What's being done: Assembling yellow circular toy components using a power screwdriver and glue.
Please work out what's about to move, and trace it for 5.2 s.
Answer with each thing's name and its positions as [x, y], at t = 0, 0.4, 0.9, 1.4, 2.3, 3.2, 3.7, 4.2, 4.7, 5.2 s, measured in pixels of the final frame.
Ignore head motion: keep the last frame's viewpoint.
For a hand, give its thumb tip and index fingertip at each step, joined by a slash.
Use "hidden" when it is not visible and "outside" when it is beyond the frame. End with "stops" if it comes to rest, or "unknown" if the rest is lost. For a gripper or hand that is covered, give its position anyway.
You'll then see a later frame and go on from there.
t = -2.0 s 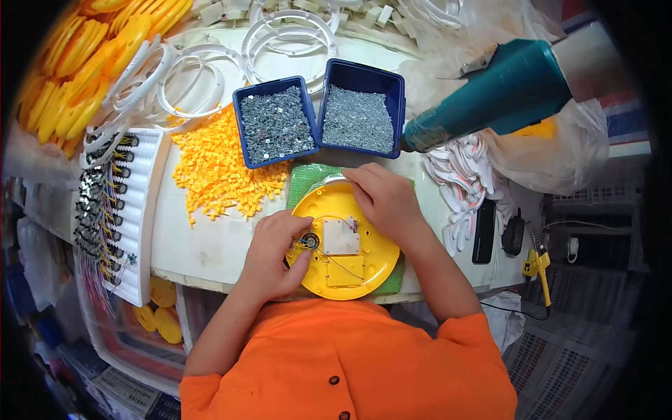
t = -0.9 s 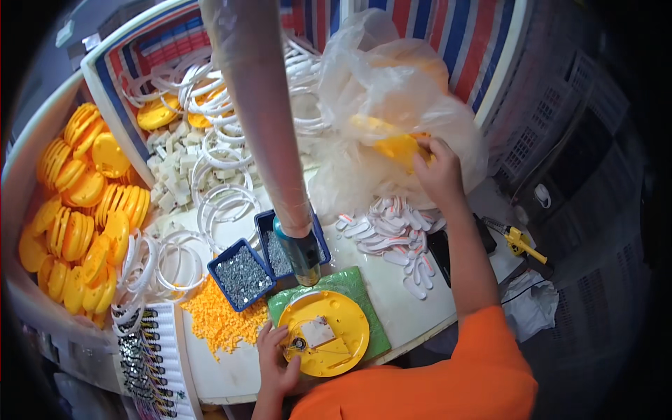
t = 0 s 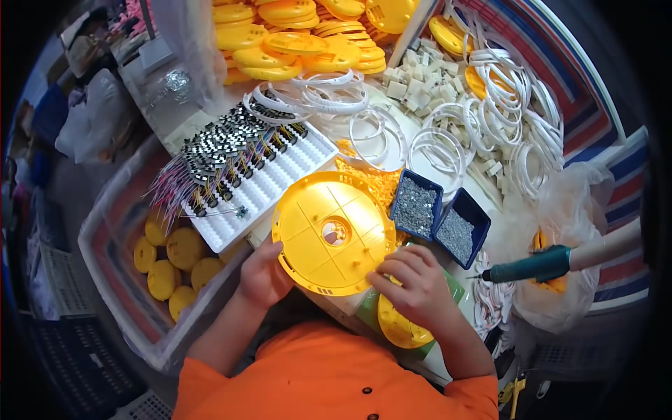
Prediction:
yellow round toy base with speaker and battery compartment: [406, 320] [406, 320] [406, 320] [406, 320] [406, 320] [406, 320] [406, 320] [406, 320] [410, 307] [413, 295]
yellow round toy cover with center hole: [334, 232] [306, 242] [283, 230] [322, 209] [375, 261] [396, 230] [389, 270] [437, 313] [417, 306] [415, 305]
white plastic ring: hidden [392, 129] [363, 122] [349, 217] [394, 265] [410, 231] [404, 272] hidden hidden hidden
left hand: [276, 240]/[306, 219] [255, 221]/[285, 212] [226, 222]/[260, 200] [275, 208]/[290, 188] [295, 252]/[333, 213] [342, 199]/[353, 192] [349, 228]/[357, 217] [378, 265]/[381, 249] [384, 284]/[394, 271] [382, 282]/[394, 271]
right hand: [386, 286]/[378, 281] [402, 218]/[396, 203] [381, 123]/[382, 124] [330, 287]/[334, 273] [424, 247]/[425, 236] [395, 297]/[393, 276] [434, 273]/[428, 254] [440, 330]/[454, 318] [417, 321]/[428, 301] [413, 322]/[422, 302]

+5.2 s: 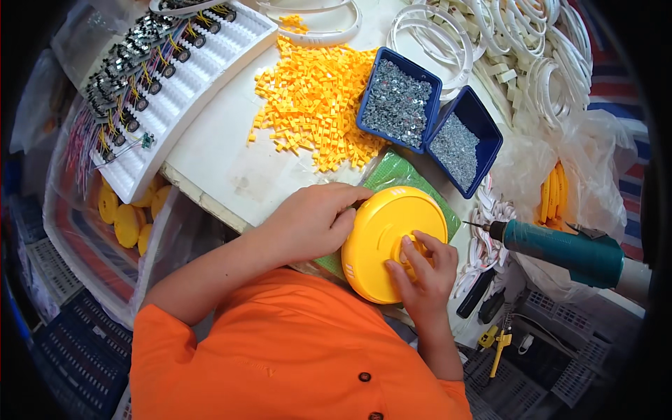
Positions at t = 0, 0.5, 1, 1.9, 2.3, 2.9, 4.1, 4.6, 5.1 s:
yellow round toy base with speaker and battery compartment: [424, 239] [403, 216] [435, 265] [408, 240] [398, 234] stops
yellow round toy cover with center hole: [395, 245] [406, 257] [405, 283] hidden hidden hidden hidden hidden hidden
left hand: [349, 212]/[368, 195] [402, 243]/[390, 206] [380, 294]/[398, 235] [353, 243]/[377, 247] [348, 251]/[368, 246] [435, 131]/[439, 126] [419, 179]/[419, 175] [374, 222]/[383, 217] [365, 247]/[376, 240]
right hand: [393, 264]/[405, 241] [397, 276]/[412, 257] [453, 293]/[437, 253] [403, 287]/[419, 273] [452, 214]/[462, 205] [463, 149]/[466, 145] [423, 248]/[428, 245] [453, 165]/[457, 163] [468, 180]/[470, 177]

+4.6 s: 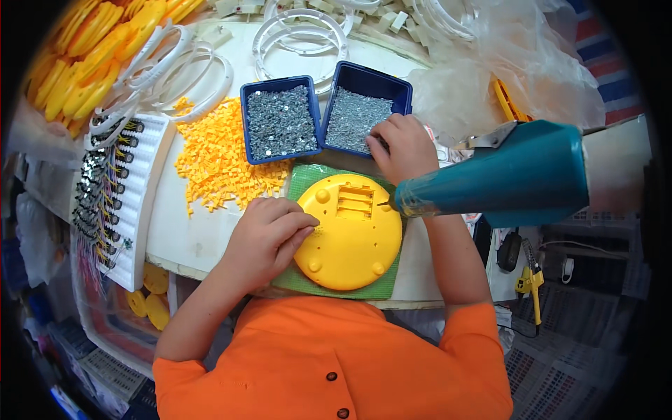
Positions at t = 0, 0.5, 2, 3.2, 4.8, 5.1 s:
left hand: [305, 232]/[309, 225] [314, 256]/[317, 247] [332, 159]/[333, 153] [347, 128]/[347, 120] [284, 223]/[291, 214] [333, 149]/[340, 137]
right hand: [375, 138]/[378, 134] [394, 144]/[396, 140] [377, 135]/[379, 127] [416, 234]/[418, 233] [391, 140]/[394, 135] [421, 208]/[428, 209]

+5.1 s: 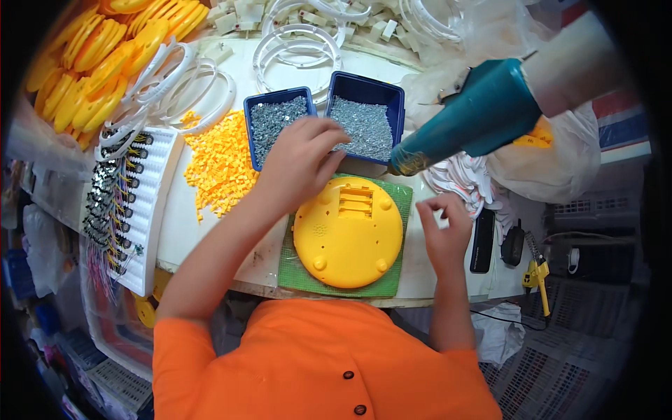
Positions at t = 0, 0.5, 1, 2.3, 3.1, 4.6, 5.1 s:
teal power screwdriver: [470, 118] [470, 118] [470, 118] [474, 230] [481, 258] [418, 199] [475, 181]
left hand: [332, 155]/[338, 143] [343, 127]/[342, 117] [305, 184]/[311, 176] [385, 213]/[375, 190] [389, 210]/[376, 193] [325, 227]/[298, 190] [333, 220]/[314, 179]
right hand: [420, 206]/[427, 207] [381, 280]/[389, 277] [369, 282]/[382, 273] [507, 246]/[434, 180] [490, 263]/[403, 200] [379, 213]/[291, 189] [464, 193]/[350, 126]

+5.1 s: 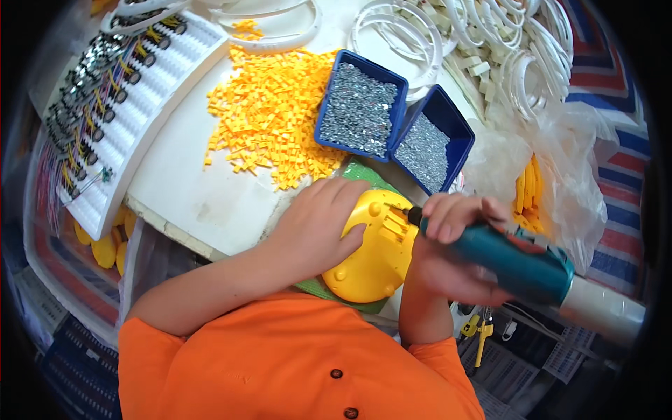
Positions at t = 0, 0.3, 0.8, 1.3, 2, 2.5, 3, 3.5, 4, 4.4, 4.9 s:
teal power screwdriver: [499, 257] [515, 210] [585, 243] [541, 257] [531, 318] [511, 318] [504, 368] [471, 393] [468, 390] outside outside
left hand: [362, 227]/[365, 178] [385, 212]/[391, 173] [385, 212]/[392, 182] [404, 241]/[402, 212] [397, 280]/[401, 255] [392, 278]/[400, 255] [367, 285]/[389, 261] [361, 286]/[383, 264] [363, 287]/[385, 262] [323, 272]/[355, 254] [328, 268]/[360, 258]
right hand: [522, 289]/[489, 193] [511, 248]/[459, 172] [522, 286]/[501, 202] [494, 275]/[468, 212] [482, 333]/[478, 268] [468, 326]/[460, 270] [467, 368]/[460, 300] [447, 369]/[430, 300] [443, 374]/[435, 306] [440, 371]/[412, 307] [430, 386]/[403, 300]

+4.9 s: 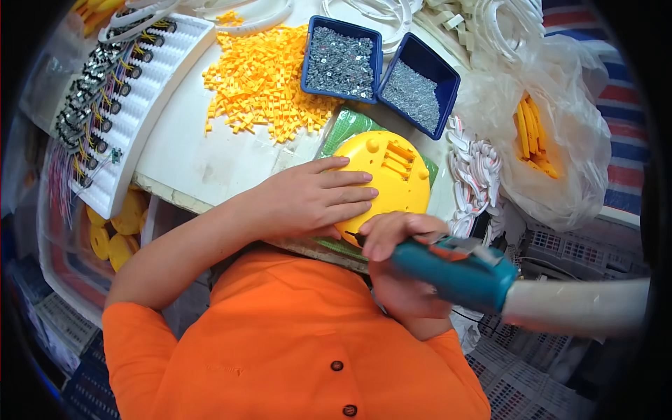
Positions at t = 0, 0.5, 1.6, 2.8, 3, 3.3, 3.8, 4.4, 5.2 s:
yellow round toy base with speaker and battery compartment: [378, 187] [403, 169] [348, 244] [149, 255] [149, 256] [92, 252] [95, 249] [95, 249] [92, 243]
teal power screwdriver: [446, 270] [234, 381] [234, 381] [234, 381] [234, 381] [234, 381] [234, 381] hidden hidden
left hand: [338, 219]/[368, 204] [388, 191]/[378, 146] [305, 286]/[325, 287] [137, 262]/[130, 267] [132, 258]/[124, 262] [99, 251]/[90, 251] [131, 233]/[132, 226] [131, 249]/[125, 250] [114, 244]/[94, 244]
right hand: [464, 318]/[412, 214] [503, 182]/[505, 144] [408, 251]/[388, 216] [276, 218]/[273, 210] [276, 210]/[278, 206] [276, 210]/[281, 208] [268, 216]/[270, 209] [259, 205]/[277, 200] [275, 214]/[291, 215]

